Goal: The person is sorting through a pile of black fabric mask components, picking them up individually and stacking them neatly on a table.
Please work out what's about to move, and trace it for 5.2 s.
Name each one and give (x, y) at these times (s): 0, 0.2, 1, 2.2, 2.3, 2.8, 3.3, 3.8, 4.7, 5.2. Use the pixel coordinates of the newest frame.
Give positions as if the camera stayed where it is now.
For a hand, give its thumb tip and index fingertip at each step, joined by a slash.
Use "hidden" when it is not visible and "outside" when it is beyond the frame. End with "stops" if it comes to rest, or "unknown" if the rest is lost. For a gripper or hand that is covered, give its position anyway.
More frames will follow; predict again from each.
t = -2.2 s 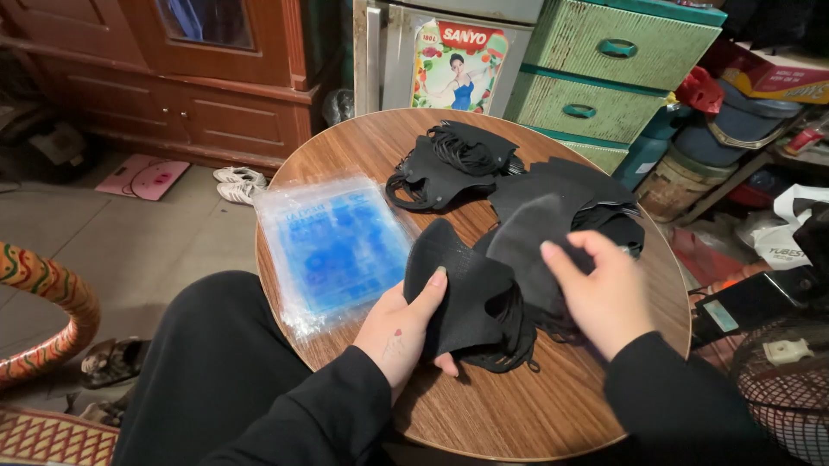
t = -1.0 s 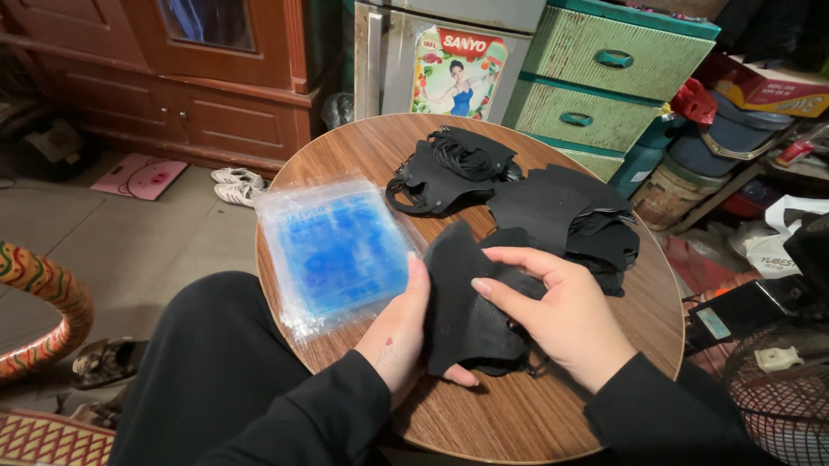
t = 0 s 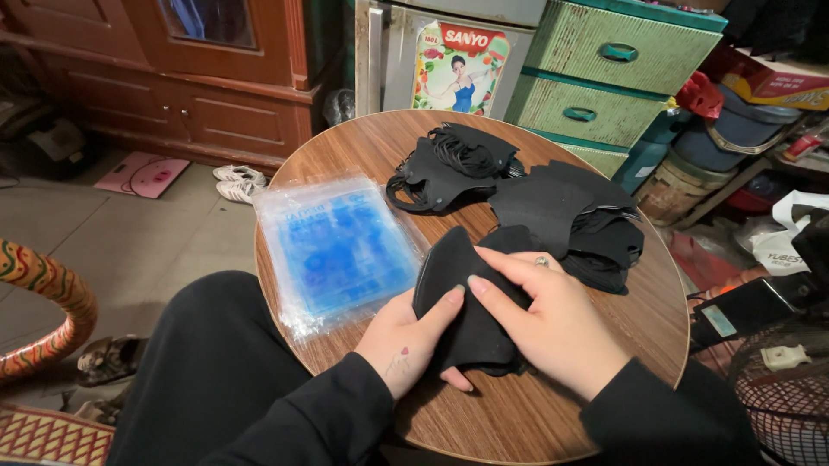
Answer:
black fabric mask: (541, 202) (541, 202) (541, 206) (554, 192) (519, 228) (467, 295) (472, 294) (477, 297) (490, 304) (482, 293)
left hand: (463, 287)/(468, 302) (445, 273)/(457, 284) (452, 278)/(458, 306) (460, 274)/(479, 283) (458, 274)/(477, 281) (402, 246)/(488, 280) (410, 250)/(478, 279) (460, 274)/(471, 304) (475, 287)/(473, 328) (447, 260)/(469, 310)
right hand: (479, 283)/(475, 249) (499, 292)/(503, 237) (555, 224)/(568, 243) (586, 188)/(588, 178) (553, 213)/(557, 202) (483, 283)/(485, 252) (482, 279)/(482, 251) (491, 273)/(489, 243) (466, 296)/(479, 221) (555, 267)/(530, 269)

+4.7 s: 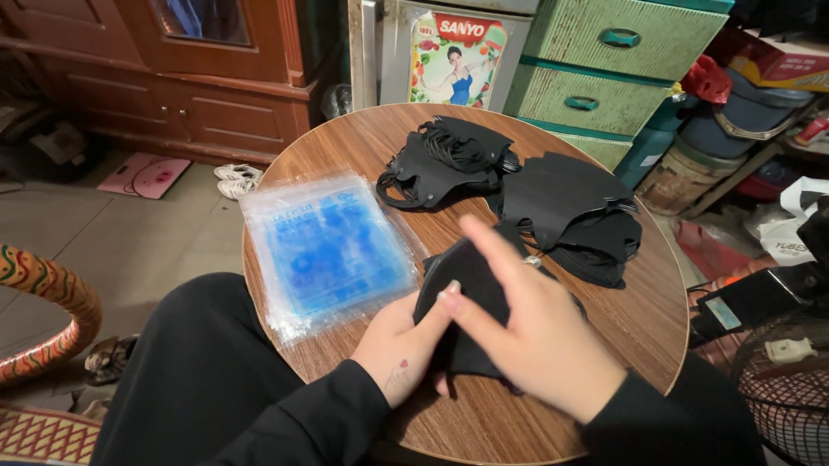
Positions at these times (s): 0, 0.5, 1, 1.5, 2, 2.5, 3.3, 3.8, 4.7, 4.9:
stack of black masks: (469, 311) (463, 302) (465, 304) (457, 298) (454, 308) (465, 307) (462, 306) (454, 303) (464, 323) (462, 306)
black fabric mask: (469, 306) (460, 294) (463, 299) (454, 291) hidden hidden hidden hidden hidden hidden
black fabric mask: (504, 255) (504, 255) (508, 254) (519, 250) (506, 256) (459, 294) (454, 299) (449, 301) (455, 324) (455, 302)
left hand: (461, 286)/(461, 327) (431, 259)/(456, 309) (445, 269)/(456, 322) (429, 260)/(455, 302) (431, 261)/(466, 303) (396, 247)/(482, 307) (452, 282)/(468, 296) (459, 289)/(459, 309) (453, 284)/(454, 342) (433, 264)/(460, 323)
right hand: (450, 296)/(465, 218) (547, 263)/(521, 265) (520, 283)/(528, 246) (533, 242)/(549, 239) (534, 216)/(539, 193) (477, 261)/(482, 250) (461, 268)/(468, 261) (465, 270)/(461, 239) (448, 277)/(438, 241) (468, 302)/(471, 246)

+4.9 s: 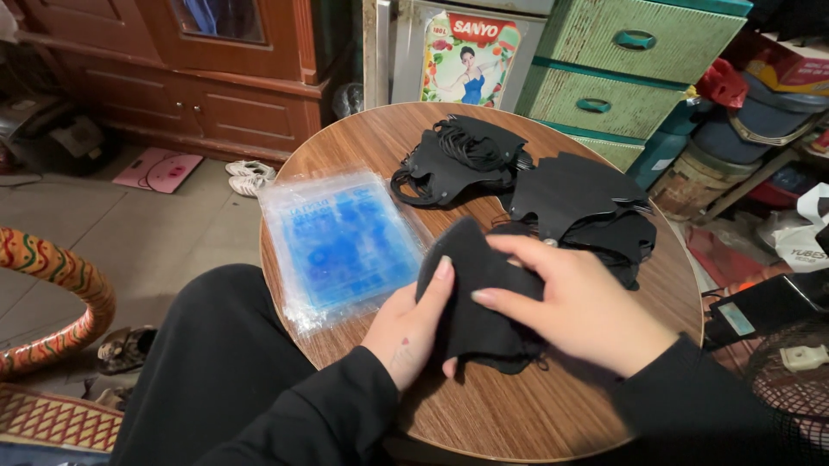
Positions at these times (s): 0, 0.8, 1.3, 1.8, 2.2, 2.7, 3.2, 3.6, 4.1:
black fabric mask: hidden (518, 247) (521, 250) (520, 242) (529, 240) (537, 225) (489, 242) (469, 279) (466, 284)
left hand: (450, 258)/(474, 317) (445, 249)/(461, 315) (452, 255)/(462, 314) (453, 255)/(458, 319) (455, 254)/(465, 314) (449, 251)/(466, 330) (429, 244)/(460, 327) (394, 236)/(477, 257) (463, 266)/(468, 301)
right hand: (483, 297)/(486, 242) (528, 278)/(529, 253) (543, 291)/(548, 250) (536, 285)/(551, 249) (528, 284)/(549, 233) (560, 218)/(569, 203) (516, 211)/(513, 206) (485, 259)/(486, 238) (474, 266)/(475, 243)

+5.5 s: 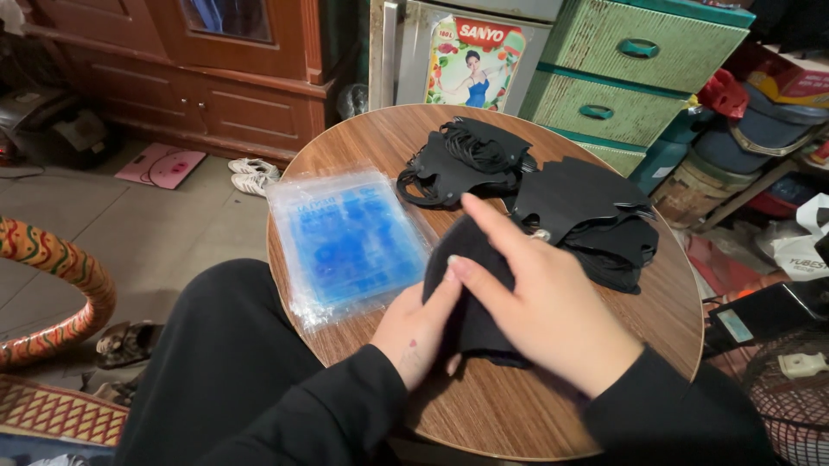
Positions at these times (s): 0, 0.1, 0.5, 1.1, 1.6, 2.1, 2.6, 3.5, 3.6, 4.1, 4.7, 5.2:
black fabric mask: hidden hidden (504, 233) (519, 245) (525, 245) (524, 242) (540, 222) (484, 266) (482, 268) (473, 282) (471, 287) (473, 291)
left hand: (461, 260)/(469, 325) (455, 254)/(472, 321) (430, 240)/(477, 285) (465, 261)/(456, 321) (467, 264)/(459, 325) (468, 264)/(464, 326) (465, 261)/(465, 331) (431, 237)/(489, 281) (426, 237)/(489, 274) (464, 258)/(492, 282) (463, 266)/(484, 287) (481, 281)/(471, 329)
right hand: (460, 265)/(466, 196) (475, 275)/(481, 227) (523, 233)/(514, 230) (518, 279)/(533, 241) (516, 272)/(542, 229) (516, 266)/(540, 253) (547, 228)/(568, 234) (502, 255)/(505, 216) (500, 260)/(501, 219) (482, 276)/(479, 232) (485, 265)/(482, 243) (486, 247)/(477, 209)

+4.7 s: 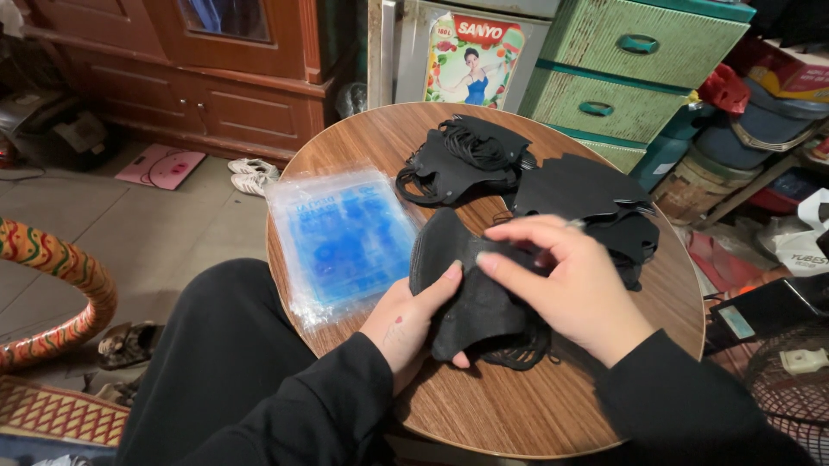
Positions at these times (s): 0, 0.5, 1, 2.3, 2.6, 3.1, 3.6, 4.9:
black fabric mask: hidden hidden hidden (508, 239) (511, 239) (523, 240) (526, 230) (479, 283)
left hand: (463, 264)/(484, 285) (481, 279)/(471, 327) (484, 269)/(481, 326) (465, 257)/(487, 314) (466, 259)/(487, 311) (469, 261)/(477, 321) (469, 263)/(476, 318) (401, 238)/(510, 308)
right hand: (485, 262)/(482, 240) (485, 245)/(476, 206) (437, 278)/(434, 246) (530, 305)/(517, 244) (528, 300)/(531, 237) (515, 262)/(551, 223) (543, 225)/(553, 235) (495, 254)/(489, 232)

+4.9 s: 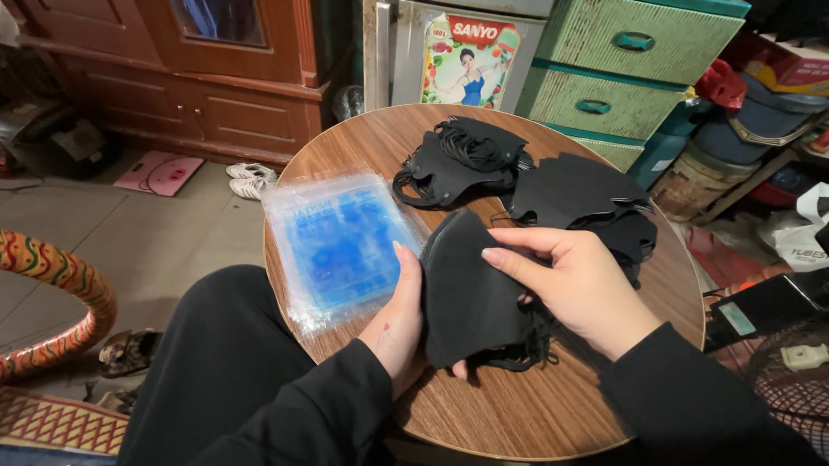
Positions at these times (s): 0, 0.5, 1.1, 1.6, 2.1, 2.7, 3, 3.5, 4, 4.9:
stack of black masks: (479, 303) (479, 300) (471, 303) (479, 315) (476, 297) (504, 334) (509, 313) (509, 310) (512, 312) (515, 314)
black fabric mask: (469, 287) (469, 289) (465, 298) (472, 316) (469, 295) (508, 333) (515, 311) (510, 307) (525, 312) (526, 313)
left hand: (396, 241)/(506, 310) (395, 241)/(486, 337) (477, 281)/(477, 323) (484, 293)/(479, 325) (464, 268)/(473, 324) (493, 305)/(491, 341) (485, 302)/(463, 336) (357, 274)/(337, 221) (362, 269)/(355, 270) (379, 290)/(357, 277)
right hand: (490, 256)/(484, 233) (486, 259)/(481, 236) (480, 264)/(475, 234) (467, 263)/(443, 230) (505, 295)/(486, 249) (501, 283)/(472, 277) (513, 266)/(492, 269) (533, 255)/(507, 260) (537, 258)/(514, 273) (538, 258)/(512, 267)

